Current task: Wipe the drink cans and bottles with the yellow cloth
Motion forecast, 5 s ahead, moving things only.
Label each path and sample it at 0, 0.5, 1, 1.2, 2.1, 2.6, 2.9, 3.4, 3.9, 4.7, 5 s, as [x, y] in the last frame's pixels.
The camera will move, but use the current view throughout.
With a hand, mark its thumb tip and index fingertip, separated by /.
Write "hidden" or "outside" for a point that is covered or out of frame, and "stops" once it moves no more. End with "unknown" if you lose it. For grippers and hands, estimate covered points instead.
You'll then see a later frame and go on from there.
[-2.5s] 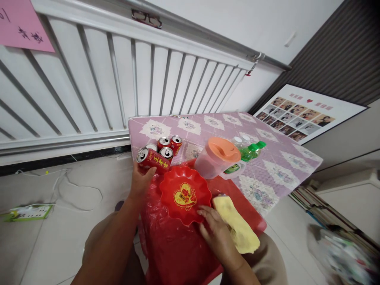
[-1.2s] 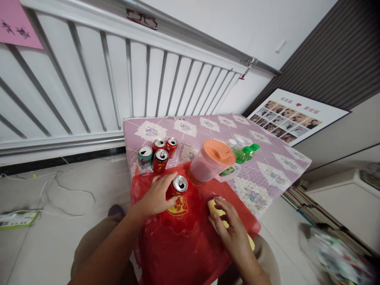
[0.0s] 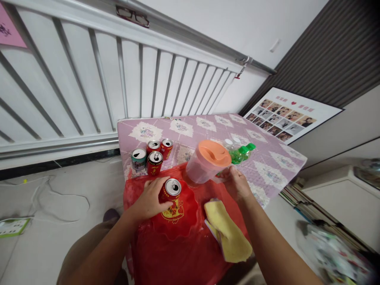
clear pitcher with orange lid: [207, 162] [207, 159] [215, 155] [225, 158] [219, 181] [215, 197] [216, 197] [214, 192] [213, 191] stops
right hand: [231, 166]/[227, 175] [232, 157]/[230, 169] [245, 159]/[240, 171] [265, 159]/[260, 173] unknown

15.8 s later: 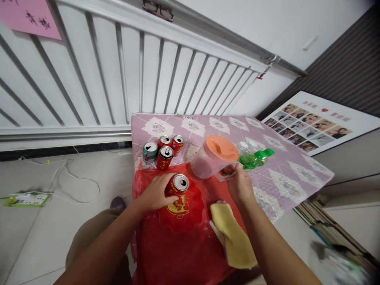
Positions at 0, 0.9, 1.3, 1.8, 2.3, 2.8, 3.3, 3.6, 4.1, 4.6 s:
yellow cloth: [232, 236] [239, 246] [251, 262] stops
left hand: [175, 196]/[177, 174] [180, 200]/[180, 175] [181, 198]/[178, 178] [173, 201]/[166, 179] [159, 237]/[148, 211] [160, 247]/[145, 215] [160, 248]/[147, 214] [160, 248]/[151, 216] [160, 248]/[149, 215] [153, 210]/[146, 192]
right hand: [239, 164]/[231, 167] [219, 228]/[220, 212] [219, 229]/[220, 213] [218, 228]/[220, 212] [222, 228]/[225, 211] [191, 242]/[188, 221] [183, 234]/[180, 226] [184, 233]/[179, 226] [189, 235]/[185, 222] [200, 218]/[202, 203]

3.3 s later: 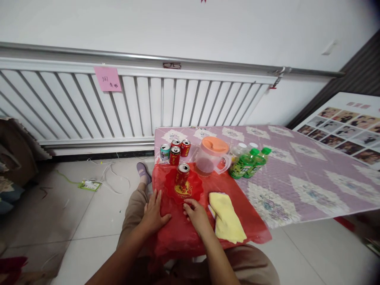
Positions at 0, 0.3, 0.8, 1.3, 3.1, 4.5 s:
red drink can: [182, 176] [182, 176] [182, 176] [182, 176] [184, 190] [185, 191]
red scalloped plate: [183, 188] [183, 188] [183, 188] [183, 188] [185, 206] [186, 211]
left hand: [168, 215]/[161, 191] [168, 215]/[163, 193] [168, 215]/[162, 193] [164, 186]/[161, 175] unknown
right hand: [183, 203]/[183, 201] [184, 202]/[182, 200] [187, 203]/[187, 198] [198, 196]/[202, 190] [203, 214]/[206, 205] [228, 213]/[225, 205]

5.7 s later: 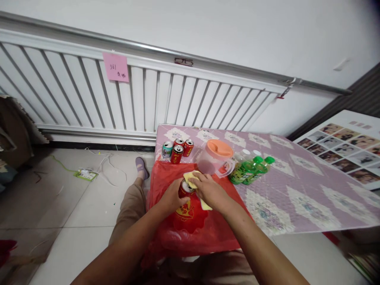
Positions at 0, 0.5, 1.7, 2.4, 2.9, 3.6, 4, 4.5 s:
yellow cloth: [198, 188] [200, 196] [200, 190] [192, 206] [191, 205] [189, 205] [190, 205] [189, 219]
right hand: [198, 188]/[188, 180] [199, 192]/[193, 184] [202, 185]/[200, 176] [195, 206]/[190, 192] [194, 204]/[191, 191] [193, 206]/[189, 192] [194, 206]/[190, 192] [193, 218]/[184, 202]

